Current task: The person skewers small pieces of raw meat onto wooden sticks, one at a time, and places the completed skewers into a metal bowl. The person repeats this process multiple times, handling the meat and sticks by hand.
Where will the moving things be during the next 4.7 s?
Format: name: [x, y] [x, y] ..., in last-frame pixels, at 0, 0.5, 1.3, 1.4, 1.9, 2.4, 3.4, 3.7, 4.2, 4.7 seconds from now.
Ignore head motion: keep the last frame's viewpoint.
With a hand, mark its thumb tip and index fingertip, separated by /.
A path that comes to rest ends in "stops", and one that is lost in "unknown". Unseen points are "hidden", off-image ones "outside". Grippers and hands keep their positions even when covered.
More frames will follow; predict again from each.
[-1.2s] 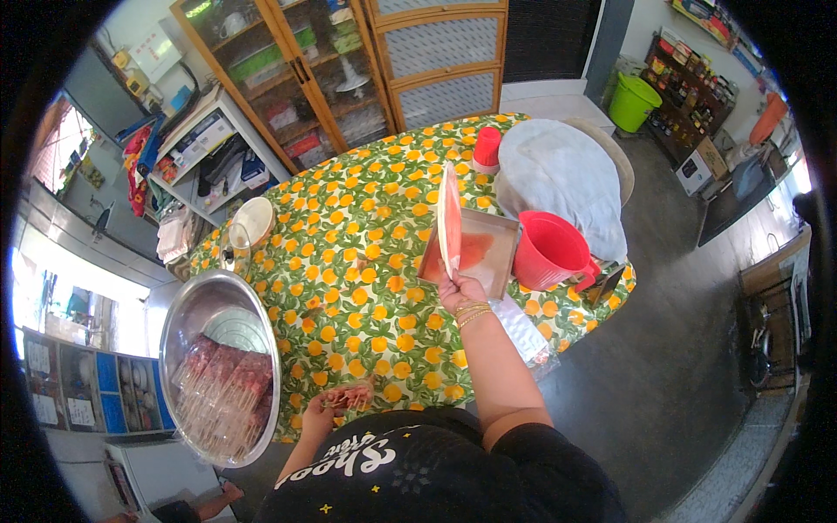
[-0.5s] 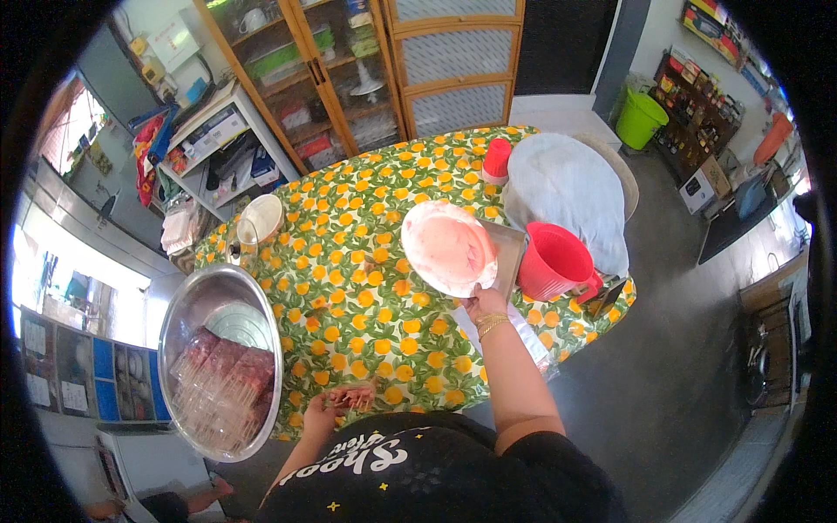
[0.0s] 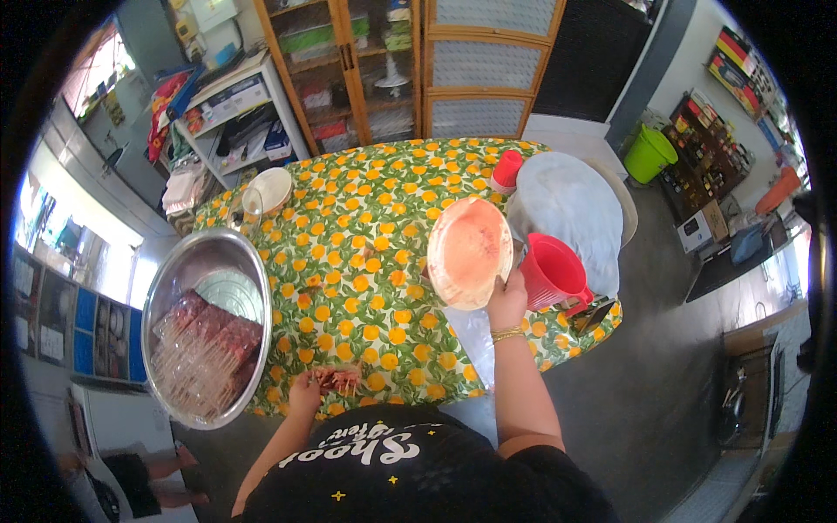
round white plate stained with meat juice: [471, 252] [478, 244] [390, 319] stops
square metal tray: [513, 251] [513, 251] [513, 251] [513, 251] [513, 251] [513, 251] [362, 271] [273, 323] [234, 348] [264, 348]
small plastic bag of meat scraps and sticks: [337, 379] [347, 383] [340, 391] [341, 391] [338, 380] [328, 376] [324, 368] [325, 364] [323, 364] [333, 365]
left hand: [316, 382]/[314, 373] [328, 383]/[322, 374] [316, 392]/[317, 383] [317, 392]/[319, 383] [312, 381]/[305, 376] [305, 374]/[304, 375] [316, 379]/[302, 370] [316, 376]/[303, 370] [316, 370]/[306, 364] [335, 374]/[322, 359]
right hand: [497, 278]/[503, 273] [509, 269]/[510, 261] [417, 334]/[427, 323] [394, 363]/[402, 349] [353, 374]/[351, 373] [410, 313]/[422, 303] [459, 278]/[466, 255] [406, 285]/[407, 258] [370, 292]/[372, 258] [395, 296]/[398, 265]

